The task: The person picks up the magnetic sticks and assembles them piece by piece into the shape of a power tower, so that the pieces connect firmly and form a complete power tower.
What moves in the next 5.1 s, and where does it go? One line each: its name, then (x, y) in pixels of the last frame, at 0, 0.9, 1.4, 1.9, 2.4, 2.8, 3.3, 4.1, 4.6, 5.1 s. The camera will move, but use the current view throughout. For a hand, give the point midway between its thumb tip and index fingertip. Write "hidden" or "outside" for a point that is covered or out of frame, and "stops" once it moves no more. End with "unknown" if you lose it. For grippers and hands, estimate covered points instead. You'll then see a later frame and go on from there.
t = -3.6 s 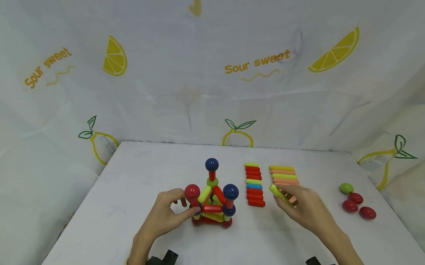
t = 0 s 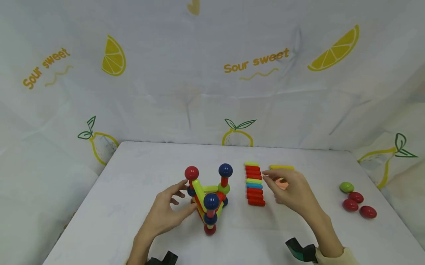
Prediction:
magnetic stick and ball tower: (209, 201) (218, 205) (218, 201) (217, 204) (217, 204) (216, 204) (216, 204) (207, 195) stops
long yellow-green magnetic stick: (199, 194) (209, 187) (212, 182) (208, 188) (213, 181) (212, 181) (212, 181) (208, 176) stops
long peach magnetic stick: (287, 201) (283, 201) (257, 161) (214, 180) (215, 196) (213, 198) (213, 198) (204, 194) (204, 194) (200, 192)
left hand: (197, 194) (216, 207) (211, 207) (212, 206) (212, 207) (211, 208) (212, 207) (205, 195) (212, 196) (210, 196)
right hand: (269, 179) (285, 206) (259, 166) (216, 184) (215, 201) (214, 204) (213, 202) (270, 174) (284, 194) (281, 200)

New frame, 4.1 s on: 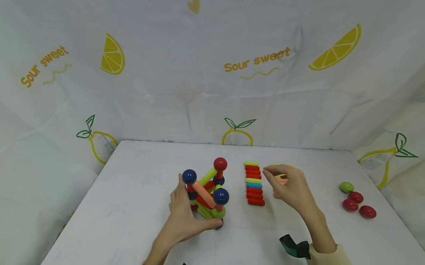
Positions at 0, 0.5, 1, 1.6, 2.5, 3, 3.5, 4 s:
magnetic stick and ball tower: (207, 195) (207, 195) (206, 195) (217, 199) (220, 206) stops
long yellow-green magnetic stick: (208, 176) (208, 176) (207, 175) (220, 183) (232, 193) (230, 193) (228, 193) (226, 193)
long peach magnetic stick: (204, 194) (204, 194) (200, 192) (205, 185) (213, 192) (214, 186) stops
long peach magnetic stick: (281, 195) (279, 195) (282, 199) (266, 180) (217, 186) (215, 201) (216, 206) (220, 209)
left hand: (205, 195) (212, 196) (210, 195) (213, 199) (218, 211) (213, 208) (209, 212) (212, 214)
right hand: (270, 174) (284, 194) (281, 200) (268, 183) (221, 195) (217, 208) (217, 212) (241, 179)

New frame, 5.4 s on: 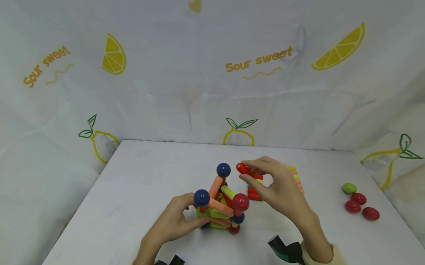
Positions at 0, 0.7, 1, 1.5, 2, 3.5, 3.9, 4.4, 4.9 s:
magnetic stick and ball tower: (221, 204) (219, 206) (219, 206) (219, 206) (213, 205) (218, 209) (215, 209) (214, 207) (211, 207)
long yellow-green magnetic stick: (228, 193) (233, 195) hidden hidden hidden (221, 216) (216, 215) (214, 213) (213, 211)
long peach magnetic stick: (216, 187) (217, 182) (216, 184) (216, 185) (213, 183) (222, 198) (221, 198) (220, 197) hidden
long peach magnetic stick: (222, 208) (220, 208) (220, 208) (220, 208) (210, 210) hidden hidden hidden hidden
short red magnetic stick: (244, 170) (217, 195) (221, 197) (222, 201) (213, 198) (206, 195) (205, 192) (204, 190) (204, 184)
short red magnetic stick: (255, 197) hidden hidden hidden hidden (255, 197) (255, 199) (242, 174) (212, 196)
left hand: (215, 213) (215, 213) (215, 213) (215, 213) (205, 207) (210, 199) (207, 197) (215, 198) (210, 193)
right hand: (246, 175) (217, 201) (220, 202) (220, 205) (217, 204) (256, 203) (257, 204) (242, 178) (212, 200)

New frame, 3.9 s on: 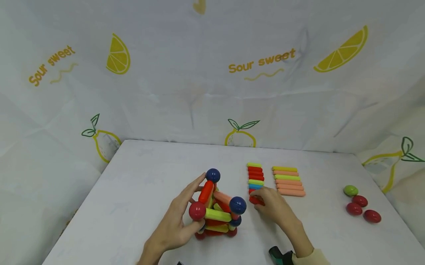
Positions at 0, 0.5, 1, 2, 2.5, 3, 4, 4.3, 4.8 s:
magnetic stick and ball tower: (217, 209) (216, 207) (213, 207) (211, 207) (208, 201) (207, 201) (223, 203) stops
long yellow-green magnetic stick: (218, 215) (216, 213) (215, 210) (212, 215) (198, 203) (197, 204) (216, 192) (219, 192) (220, 191)
long peach magnetic stick: (222, 198) (222, 197) hidden hidden (219, 196) (219, 196) (224, 208) stops
long peach magnetic stick: hidden hidden hidden hidden (207, 185) (207, 185) (228, 192) hidden hidden
short red magnetic stick: (207, 192) (206, 190) (206, 184) (206, 184) (205, 178) (205, 177) (231, 184) (233, 182) (235, 181)
short red magnetic stick: (256, 200) (244, 175) (214, 196) (212, 201) (199, 194) (198, 193) (213, 184) (215, 184) (219, 183)
short red magnetic stick: (252, 192) (252, 192) (252, 192) (252, 192) (252, 192) (252, 192) (251, 170) (234, 185) (229, 198)
left hand: (209, 197) (217, 198) (212, 193) (211, 193) (193, 179) (206, 189) (218, 184) (220, 183) (223, 184)
right hand: (258, 205) (244, 178) (215, 200) (210, 205) (242, 175) (255, 185) (247, 170) (233, 188) (227, 202)

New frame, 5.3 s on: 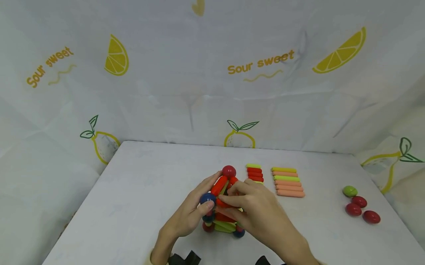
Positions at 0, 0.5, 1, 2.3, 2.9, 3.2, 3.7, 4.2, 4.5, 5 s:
short red magnetic stick: (234, 181) (238, 187) stops
short light blue magnetic stick: (257, 189) (257, 189) (255, 189) (230, 160) stops
short yellow-green magnetic stick: (253, 184) (253, 184) (253, 184) (253, 184) (253, 184) (253, 184) (252, 183) (253, 186) (254, 169) (256, 190)
left hand: (223, 186) (228, 195) stops
right hand: (224, 207) (256, 173) (257, 193) (236, 161) (233, 161) (243, 155) (256, 182) (257, 188) (257, 173) (258, 192)

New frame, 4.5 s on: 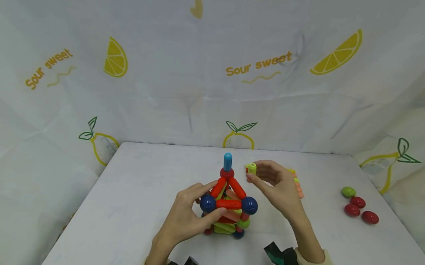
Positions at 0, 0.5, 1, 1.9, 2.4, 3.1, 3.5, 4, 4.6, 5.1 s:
magnetic stick and ball tower: (227, 208) (227, 208) (227, 208) (224, 202) (219, 204) stops
long yellow-green magnetic stick: (222, 192) (222, 192) (221, 192) (212, 203) (216, 211) (223, 207) (220, 205) stops
long peach magnetic stick: (230, 215) (230, 214) (228, 214) (234, 207) hidden hidden hidden hidden hidden hidden
long peach magnetic stick: (232, 194) (232, 195) (231, 194) (226, 189) (219, 188) hidden hidden hidden hidden hidden
short red magnetic stick: (237, 188) (237, 188) (237, 188) (228, 180) (216, 181) (215, 179) stops
short red magnetic stick: (218, 188) (218, 188) (217, 188) (214, 192) (216, 199) (221, 195) stops
short red magnetic stick: (228, 204) (229, 204) (228, 205) (234, 197) (232, 192) (232, 183) stops
short light blue magnetic stick: (228, 162) (228, 162) (227, 162) (209, 165) (198, 178) (199, 182) stops
short yellow-green magnetic stick: (252, 169) (253, 191) (252, 195) (248, 174) (233, 163) (226, 157) stops
short red magnetic stick: (252, 179) (252, 179) (252, 179) (254, 179) (255, 180) (254, 185) (251, 174) (250, 184) (243, 189) (242, 189)
left hand: (228, 196) (228, 196) (222, 193) (222, 187) (223, 190) (219, 190) (208, 187) stops
right hand: (255, 174) (256, 193) (250, 202) (255, 184) (258, 180) (257, 188) (255, 177) (253, 185) (243, 191) (242, 193)

